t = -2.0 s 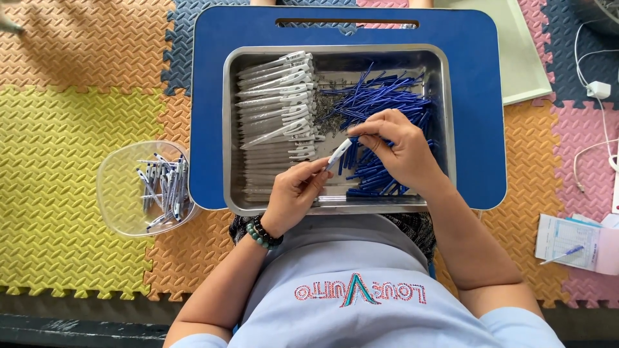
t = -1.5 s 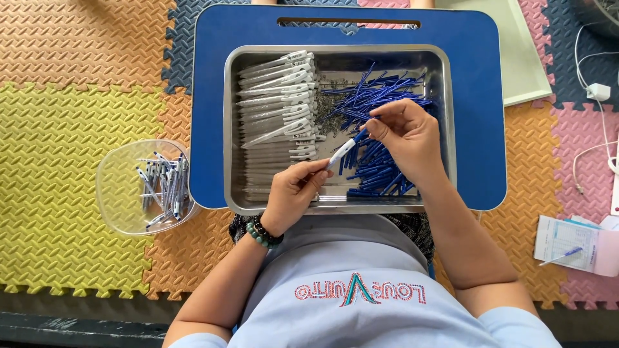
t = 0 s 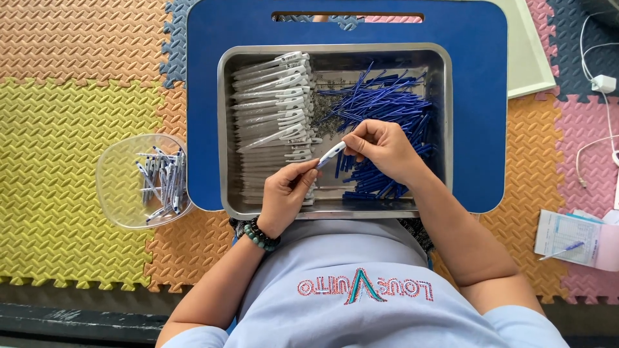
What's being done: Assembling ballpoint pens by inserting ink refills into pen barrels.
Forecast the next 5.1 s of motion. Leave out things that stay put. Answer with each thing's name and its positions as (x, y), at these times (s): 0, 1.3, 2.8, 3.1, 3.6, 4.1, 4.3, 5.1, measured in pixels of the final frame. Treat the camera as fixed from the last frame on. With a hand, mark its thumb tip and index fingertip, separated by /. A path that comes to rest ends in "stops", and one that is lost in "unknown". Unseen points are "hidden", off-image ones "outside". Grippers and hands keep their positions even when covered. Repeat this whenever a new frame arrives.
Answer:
blue lap table: (347, 104) (347, 104) (343, 112) (340, 120) stops
steel tray of pen parts: (335, 130) (335, 130) (334, 136) (330, 143) stops
white and clear pen barrel: (273, 138) (273, 138) (273, 138) (273, 138) (273, 138) (265, 151) (286, 179) (310, 188)
left hand: (314, 171)/(318, 159) (315, 174)/(320, 165) (189, 165)/(192, 151) (184, 167)/(184, 157) (220, 140)/(219, 129) (271, 149)/(276, 139) (300, 169)/(302, 157) (314, 177)/(319, 161)
right hand: (345, 139)/(345, 145) (346, 133)/(359, 161) (488, 146)/(501, 134) (483, 158)/(493, 147) (331, 182)/(335, 180) (316, 193)/(320, 186) (325, 167)/(328, 161) (330, 156)/(333, 148)

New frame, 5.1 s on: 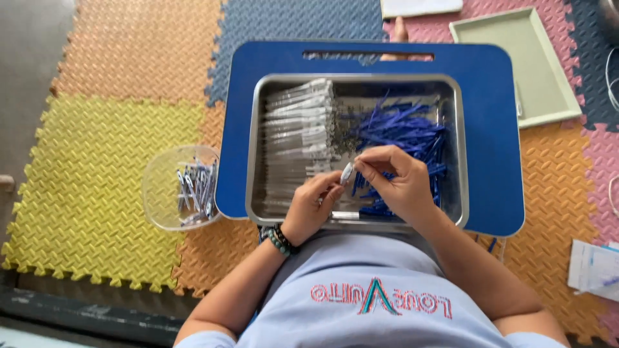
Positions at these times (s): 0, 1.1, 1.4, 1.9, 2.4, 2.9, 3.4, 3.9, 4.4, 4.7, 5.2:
thin blue ink refill: hidden hidden hidden hidden (382, 150) (385, 151) (386, 143) (362, 155) hidden hidden hidden
left hand: (340, 186)/(345, 172) (340, 192)/(346, 179) (342, 191)/(346, 177) (342, 194)/(347, 178) (341, 193)/(344, 177) (333, 190)/(331, 162) (338, 194)/(339, 167) (341, 194)/(345, 169) (337, 189)/(334, 160) (338, 190)/(335, 162) (339, 192)/(341, 165)
right hand: (356, 166)/(359, 158) (372, 159)/(367, 157) (395, 157)/(395, 150) (392, 158)/(393, 151) (394, 150)/(395, 151) (393, 148)/(400, 141) (403, 132)/(396, 132) (364, 145)/(370, 125) (350, 189)/(351, 182) (356, 160)/(357, 154) (362, 165)/(361, 158)

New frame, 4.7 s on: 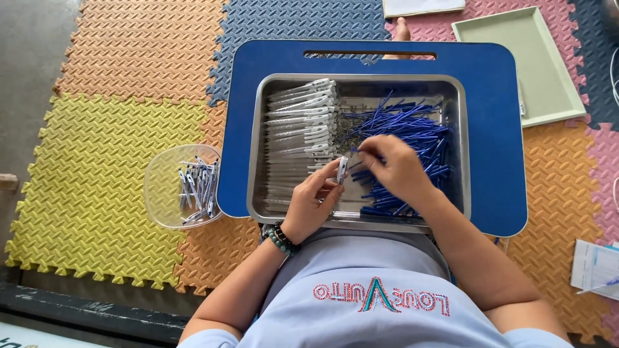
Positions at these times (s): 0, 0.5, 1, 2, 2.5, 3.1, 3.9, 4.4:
white and clear pen barrel: (340, 175) (345, 179) (350, 185) (347, 179) (352, 183) (352, 184) (350, 183) (353, 176)
short blue pen plunger: (356, 150) (358, 160) (365, 162) (362, 164) (375, 153) (370, 153) (365, 159) (369, 147)
left hand: (341, 188)/(338, 159) (342, 190)/(343, 162) (344, 193)/(351, 169) (343, 191)/(347, 165) (345, 192)/(354, 170) (347, 194)/(355, 175) stops
right hand: (359, 157)/(360, 151) (365, 162)/(364, 155) (360, 169)/(355, 160) (368, 173)/(367, 162) (368, 162)/(363, 153) (366, 167)/(366, 133) (360, 171)/(359, 142) (367, 156)/(366, 131)

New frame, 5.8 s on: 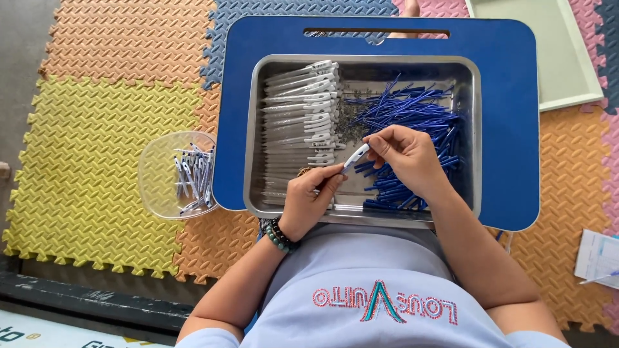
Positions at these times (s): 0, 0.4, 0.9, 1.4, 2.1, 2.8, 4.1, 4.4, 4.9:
white and clear pen barrel: (350, 161) (350, 163) (175, 133) hidden hidden hidden hidden hidden hidden
white and clear pen barrel: hidden hidden hidden hidden hidden hidden (347, 171) (337, 162) (340, 160)
left hand: (339, 176)/(343, 164) (340, 177)/(343, 167) (180, 147)/(175, 140) (284, 158)/(288, 149) (307, 175)/(305, 170) (304, 188)/(301, 181) (344, 180)/(345, 168) (333, 172)/(333, 159) (337, 172)/(338, 157)
right hand: (371, 139)/(365, 144) (370, 143)/(363, 142) (361, 135)/(364, 136) (357, 145)/(363, 141) (368, 136)/(362, 125) (365, 140)/(363, 137) (405, 146)/(403, 143) (412, 144)/(414, 138) (413, 137)/(410, 137)

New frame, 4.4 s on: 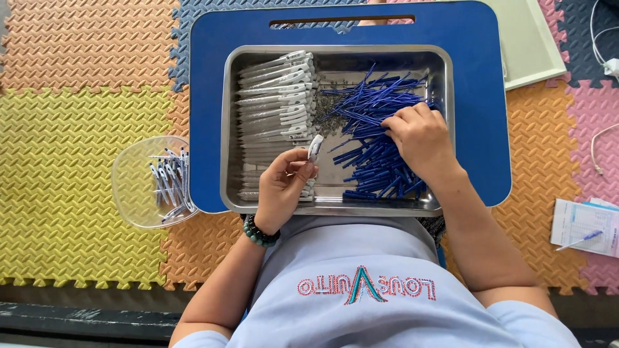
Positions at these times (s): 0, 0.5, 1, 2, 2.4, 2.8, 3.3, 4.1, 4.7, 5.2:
white and clear pen barrel: (312, 155) (315, 153) (325, 159) (325, 159) (327, 159) (330, 162) (326, 160) (328, 160) stops
thin blue ink refill: (369, 120) (370, 121) (370, 132) hidden hidden hidden hidden hidden hidden hidden
left hand: (310, 165)/(308, 152) (312, 165)/(313, 150) (318, 169)/(319, 156) (319, 169)/(321, 155) (319, 170)/(321, 155) (320, 172)/(323, 159) (318, 169)/(320, 160) (320, 172)/(321, 162) stops
right hand: (386, 131)/(387, 125) (384, 124)/(381, 124) (389, 121)/(378, 125) (361, 140)/(360, 137) (354, 142)/(348, 141) (349, 139)/(356, 129) (359, 130)/(355, 128) (347, 140)/(345, 146) (344, 135)/(349, 155) (343, 132)/(353, 159)

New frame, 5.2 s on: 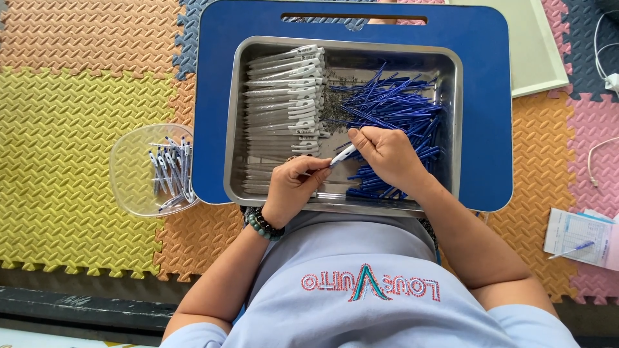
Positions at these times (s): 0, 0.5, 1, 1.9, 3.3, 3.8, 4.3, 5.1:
white and clear pen barrel: (338, 159) (174, 122) hidden hidden hidden hidden hidden hidden
thin blue ink refill: hidden hidden hidden hidden hidden (368, 122) (371, 137) hidden
left hand: (328, 170)/(330, 161) (176, 140)/(170, 131) (219, 145)/(224, 140) (291, 176)/(290, 174) (308, 160)/(315, 150) (311, 162)/(314, 142) (312, 163)/(317, 145) (315, 166)/(321, 147)
right hand: (353, 129)/(360, 157) (353, 136)/(356, 134) (338, 127)/(345, 131) (359, 123)/(360, 117) (359, 139)/(360, 138) (398, 122)/(394, 124) (402, 129)/(400, 131) (403, 143)/(402, 139)

